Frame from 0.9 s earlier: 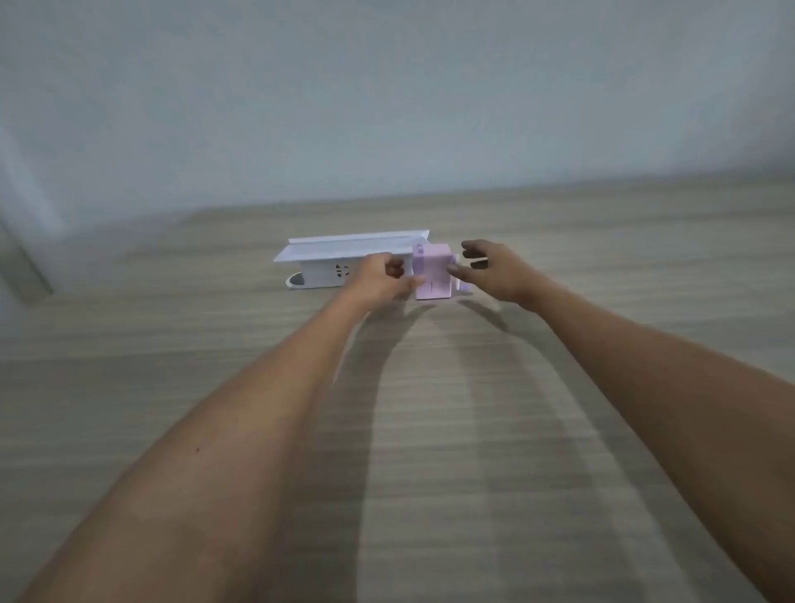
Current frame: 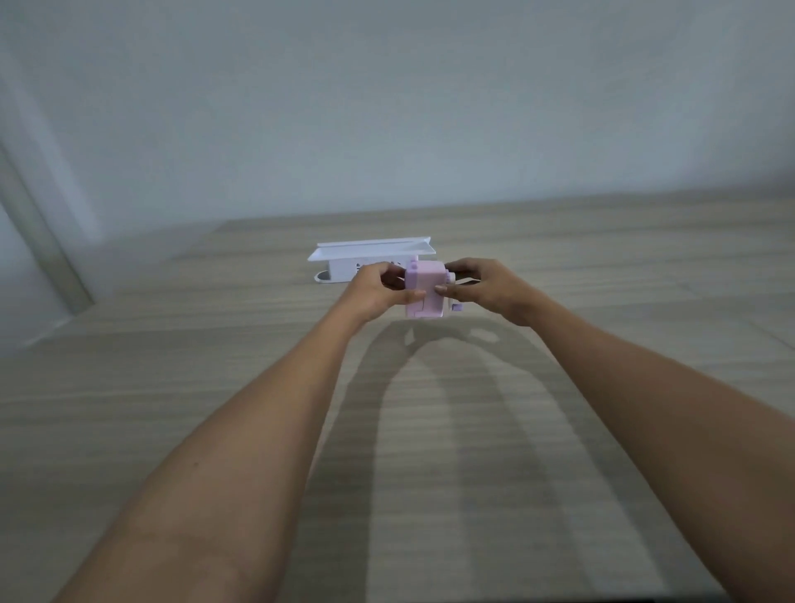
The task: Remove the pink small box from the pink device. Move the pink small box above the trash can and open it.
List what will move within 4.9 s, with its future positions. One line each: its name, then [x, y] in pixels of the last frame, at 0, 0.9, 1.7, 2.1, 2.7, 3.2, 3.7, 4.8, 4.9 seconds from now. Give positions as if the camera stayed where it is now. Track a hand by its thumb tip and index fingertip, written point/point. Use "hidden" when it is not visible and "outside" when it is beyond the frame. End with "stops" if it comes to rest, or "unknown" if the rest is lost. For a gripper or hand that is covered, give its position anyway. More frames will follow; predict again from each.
pink pencil sharpener device: [426, 288] [429, 356] [432, 355] [429, 349] stops
small pink box (shavings drawer): hidden hidden [366, 375] [354, 339] [648, 342] outside outside outside outside
left hand: [422, 298]/[407, 282] [424, 389]/[412, 346] [358, 394]/[350, 350] [348, 364]/[340, 315] [647, 379]/[606, 307] outside outside outside outside
right hand: [441, 291]/[440, 274] [445, 372]/[443, 336] [445, 376]/[440, 343] [439, 353]/[448, 300] [693, 369]/[662, 316] outside outside outside outside

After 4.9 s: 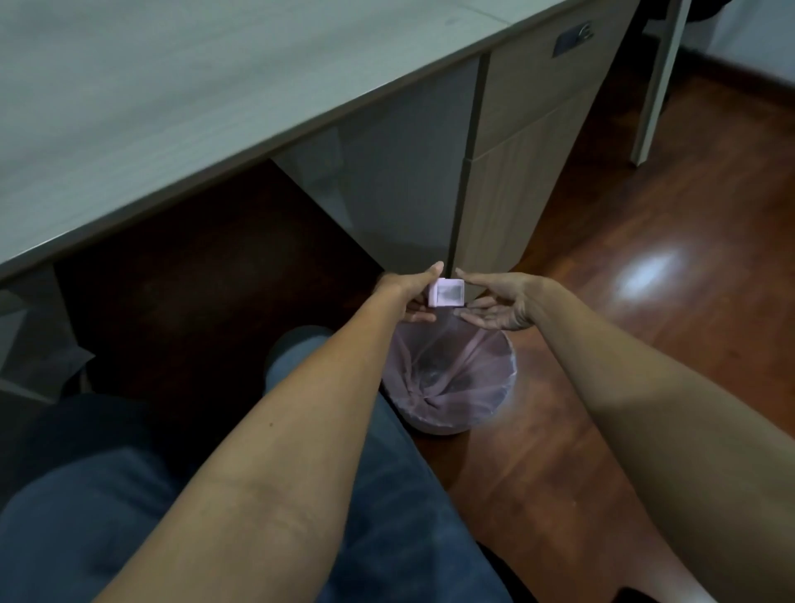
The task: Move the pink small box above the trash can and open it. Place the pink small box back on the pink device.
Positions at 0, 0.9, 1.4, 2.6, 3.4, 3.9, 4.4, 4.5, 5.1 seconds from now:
small pink box (shavings drawer): [447, 293] [450, 268] [480, 96] outside outside outside outside hidden hidden
left hand: [448, 267]/[433, 293] [446, 295]/[434, 263] [469, 133]/[455, 88] outside outside outside outside outside outside
right hand: [450, 279]/[461, 315] [465, 299]/[459, 269] [506, 142]/[495, 93] outside outside outside outside outside outside

